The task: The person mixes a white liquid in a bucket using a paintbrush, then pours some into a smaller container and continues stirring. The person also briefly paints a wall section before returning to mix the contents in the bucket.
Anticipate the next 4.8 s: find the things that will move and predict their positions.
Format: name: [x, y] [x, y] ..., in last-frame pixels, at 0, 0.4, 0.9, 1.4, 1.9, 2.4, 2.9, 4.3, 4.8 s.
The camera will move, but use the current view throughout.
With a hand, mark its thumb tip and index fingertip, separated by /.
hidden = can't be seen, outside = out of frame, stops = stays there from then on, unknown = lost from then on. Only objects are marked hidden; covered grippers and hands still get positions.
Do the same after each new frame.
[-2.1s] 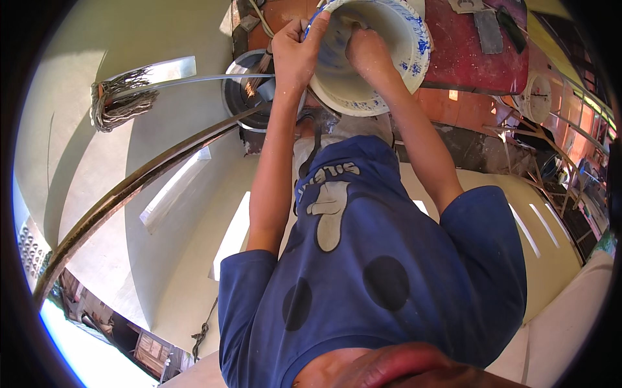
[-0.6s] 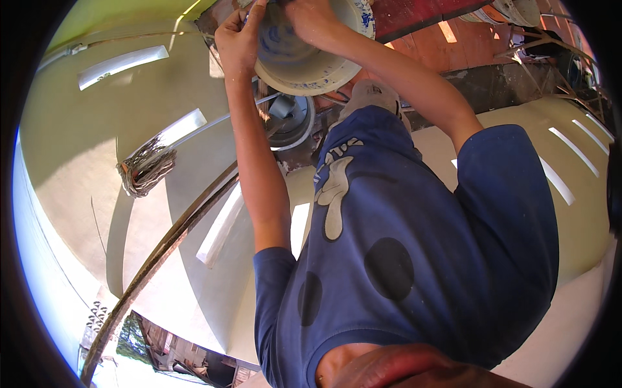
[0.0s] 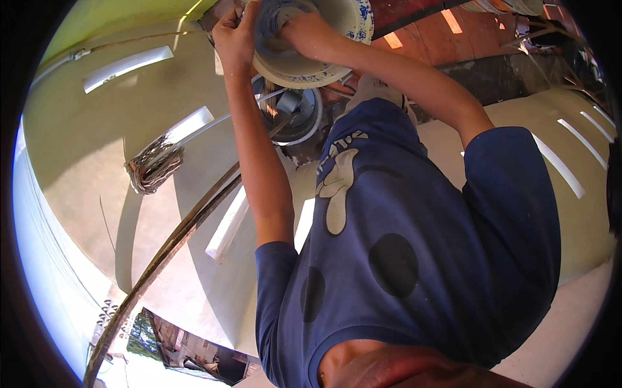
paint-stained blue and white bucket: [311, 35] [324, 35] [321, 41] [322, 43] [334, 50] [331, 51] [329, 52] [297, 220] [304, 206]
paintbrush with red-tipped wooden handle: hidden hidden hidden hidden hidden hidden hidden [208, 325] [225, 292]
left hand: outside/[253, 25] outside/[273, 19] [274, 4]/[269, 28] [275, 6]/[270, 30] [307, 10]/[296, 26] [291, 19]/[280, 39] [291, 24]/[283, 38] [305, 248]/[307, 238] [309, 237]/[312, 227]
right hand: [292, 38]/[285, 35] [298, 15]/[302, 10] [320, 25]/[319, 23] [322, 42]/[319, 40] [337, 26]/[339, 22] [328, 41]/[330, 36] [329, 31]/[331, 29] [216, 323]/[211, 318] [233, 288]/[227, 284]

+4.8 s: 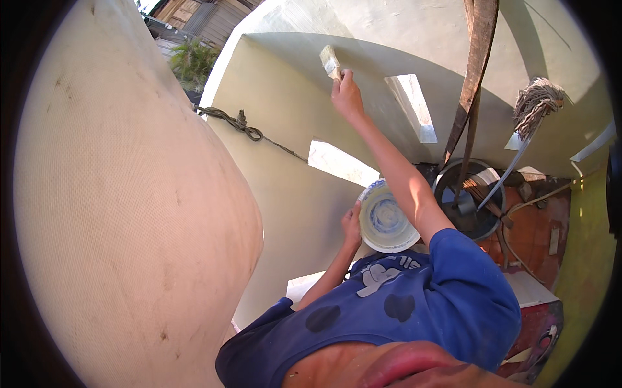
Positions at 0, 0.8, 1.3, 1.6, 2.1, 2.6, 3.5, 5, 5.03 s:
paint-stained blue and white bucket: [390, 216] [382, 222] [383, 220] [383, 218] [392, 216] [390, 209] [442, 227] [423, 223] [423, 223]
paintbrush with red-tipped wooden handle: [332, 66] [278, 50] [375, 95] [330, 35] [381, 74] [391, 137] [461, 239] [435, 222] [436, 222]
gray plastic water dipper: [465, 204] [465, 204] [465, 204] [465, 204] [465, 204] [465, 204] [465, 204] [466, 226] [467, 227]
left hand: [357, 203]/[363, 209] [351, 208]/[358, 214] [353, 208]/[360, 210] [355, 202]/[363, 206] [364, 199]/[370, 201] [358, 195]/[366, 200] [424, 210]/[418, 220] [399, 214]/[407, 215] [400, 214]/[407, 215]
right hand: [335, 81]/[343, 74] [276, 60]/[286, 57] [373, 104]/[381, 105] [323, 47]/[333, 48] [379, 86]/[388, 86] [396, 148]/[401, 146] [476, 240]/[475, 242] [460, 235]/[463, 235] [460, 237]/[464, 237]

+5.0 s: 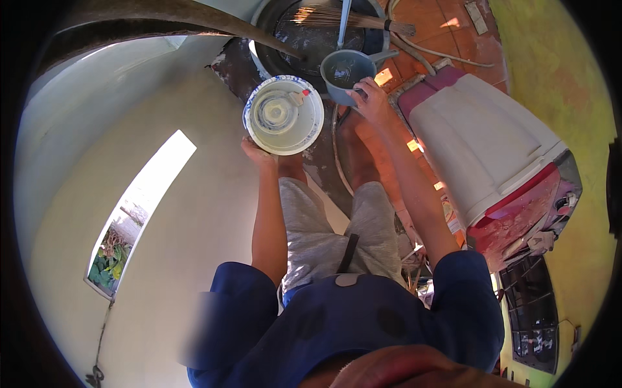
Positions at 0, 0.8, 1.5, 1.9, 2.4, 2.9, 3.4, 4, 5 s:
paint-stained blue and white bucket: [283, 114] [312, 87] [307, 84] [306, 85] [310, 88] [304, 85] [290, 89] [290, 91] [359, 148]
paintbrush with red-tipped wooden handle: [298, 98] [333, 70] [327, 60] [323, 61] [330, 64] [324, 61] [309, 65] [314, 66] [413, 147]
gray plastic water dipper: [348, 75] [349, 114] [350, 114] [352, 119] [346, 125] [359, 118] [382, 79] [343, 56] hidden
left hand: [243, 138]/[254, 127] [267, 105]/[278, 95] [268, 109]/[278, 95] [268, 113]/[277, 99] [269, 111]/[279, 98] [264, 111]/[274, 97] [251, 116]/[260, 100] [245, 120]/[257, 103] [265, 117]/[297, 109]
right hand: [349, 92]/[355, 87] [358, 138]/[365, 130] [363, 146]/[373, 138] [361, 148]/[371, 137] [351, 149]/[361, 138] [374, 152]/[383, 141] [377, 97]/[386, 93] [346, 74]/[348, 67] [408, 178]/[431, 164]

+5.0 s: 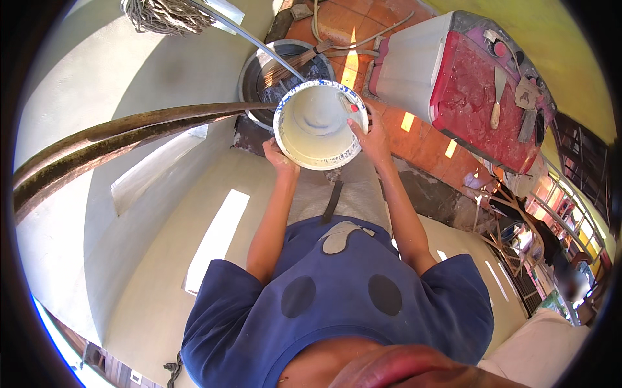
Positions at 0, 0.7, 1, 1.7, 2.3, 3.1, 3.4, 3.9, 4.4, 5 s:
paint-stained blue and white bucket: [321, 124] [340, 135] [358, 148] [345, 132] [350, 127] [347, 124] [343, 120] [342, 127] [408, 180] [458, 222]
paintbrush with red-tipped wooden handle: [347, 105] [370, 131] [385, 148] hidden hidden hidden hidden [362, 130] [415, 192] [448, 231]
left hand: [270, 137]/[284, 127] [283, 131]/[299, 126] [304, 131]/[313, 140] [284, 154]/[287, 155] [278, 188]/[283, 188] [269, 187]/[275, 187] [266, 183]/[272, 182] [281, 148]/[287, 150] [341, 139]/[339, 142] [383, 118]/[377, 119]
right hand: [354, 120]/[367, 106] [375, 131]/[382, 125] [395, 150]/[397, 145] [374, 127]/[383, 121] [358, 103]/[370, 95] [351, 99]/[357, 94] [353, 97]/[360, 92] [372, 135]/[378, 127] [419, 200]/[420, 197] [447, 238]/[445, 239]

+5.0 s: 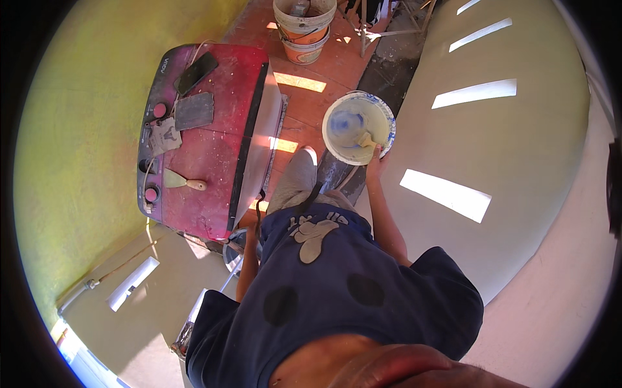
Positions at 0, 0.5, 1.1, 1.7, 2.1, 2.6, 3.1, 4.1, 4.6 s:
paint-stained blue and white bucket: [359, 128] [396, 77] outside outside outside outside outside outside outside
paintbrush with red-tipped wooden handle: [369, 142] [400, 94] outside outside outside outside outside outside outside
left hand: [256, 223]/[260, 223] [284, 148]/[285, 150] [280, 85]/[282, 87] [256, 41]/[261, 45] [249, 6]/[252, 10] outside/[239, 4] outside outside outside
right hand: [377, 145]/[383, 142] [411, 95]/[412, 96] outside outside outside outside outside outside outside

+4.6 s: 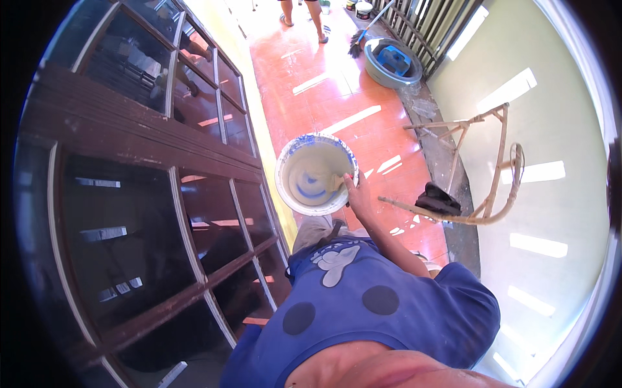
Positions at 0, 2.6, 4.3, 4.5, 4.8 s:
paint-stained blue and white bucket: [316, 174] outside [373, 18] stops
paintbrush with red-tipped wooden handle: [337, 181] [359, 4] [372, 28] [371, 29] [373, 23]
right hand: [348, 174]/[350, 171] [364, 2]/[366, 5] [374, 27]/[375, 28] stops

